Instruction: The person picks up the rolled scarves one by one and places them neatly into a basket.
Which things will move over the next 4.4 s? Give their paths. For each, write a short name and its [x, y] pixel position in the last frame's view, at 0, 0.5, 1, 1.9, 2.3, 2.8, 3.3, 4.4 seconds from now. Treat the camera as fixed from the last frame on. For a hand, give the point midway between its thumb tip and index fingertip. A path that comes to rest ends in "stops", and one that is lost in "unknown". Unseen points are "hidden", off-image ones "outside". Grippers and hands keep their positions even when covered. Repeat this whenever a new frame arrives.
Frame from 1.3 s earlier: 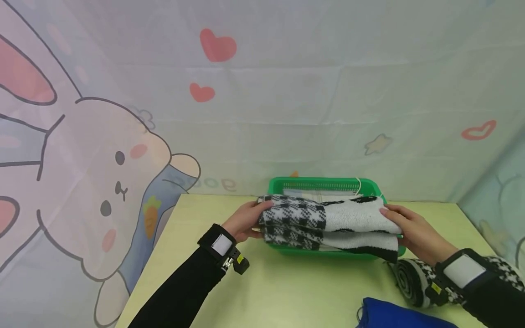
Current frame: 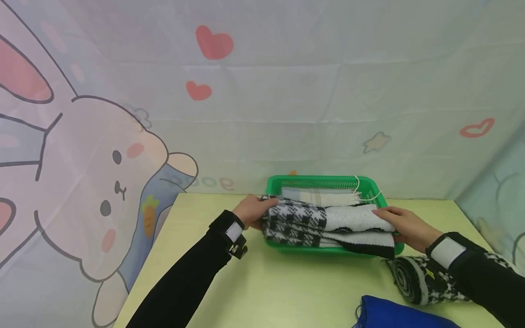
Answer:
left hand: [280, 199] [283, 201] [288, 204] [290, 203] [292, 202] [293, 207] [292, 208] [293, 216]
right hand: [375, 206] [374, 206] [373, 207] [367, 205] [366, 204] [365, 208] [368, 210] [364, 219]

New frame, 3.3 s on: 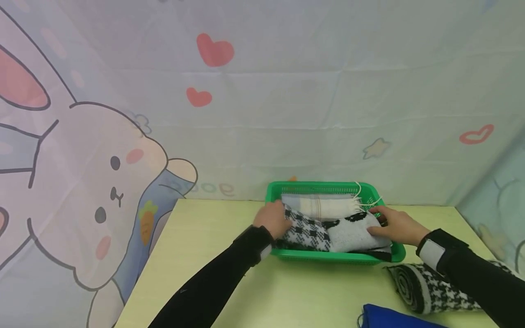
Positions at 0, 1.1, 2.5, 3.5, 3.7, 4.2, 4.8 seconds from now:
left hand: [292, 213] [293, 222] [296, 208] [297, 213] [299, 214] [311, 221] [339, 234]
right hand: [368, 216] [365, 225] [368, 215] [368, 222] [371, 223] [383, 229] [402, 231]

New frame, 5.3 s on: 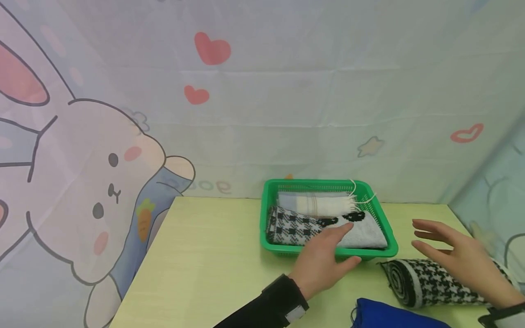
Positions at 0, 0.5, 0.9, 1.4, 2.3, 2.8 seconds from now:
left hand: [356, 235] [372, 247] [376, 255] [382, 260] [394, 268] [397, 267]
right hand: [405, 227] [417, 232] [423, 236] [433, 237] [448, 236] [457, 234]

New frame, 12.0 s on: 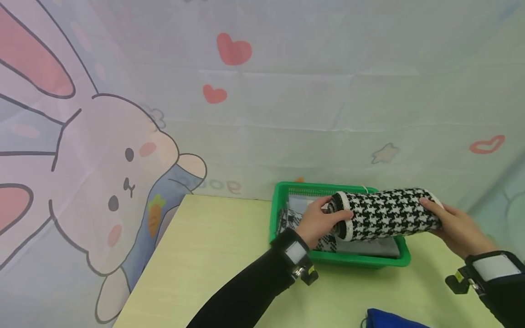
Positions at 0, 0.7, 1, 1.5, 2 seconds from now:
rolled black-and-white houndstooth scarf: [386, 214] [359, 204] [350, 202] [343, 199] hidden
left hand: [342, 201] [319, 193] [311, 190] [306, 187] unknown
right hand: [419, 200] [394, 190] [385, 187] [376, 185] unknown

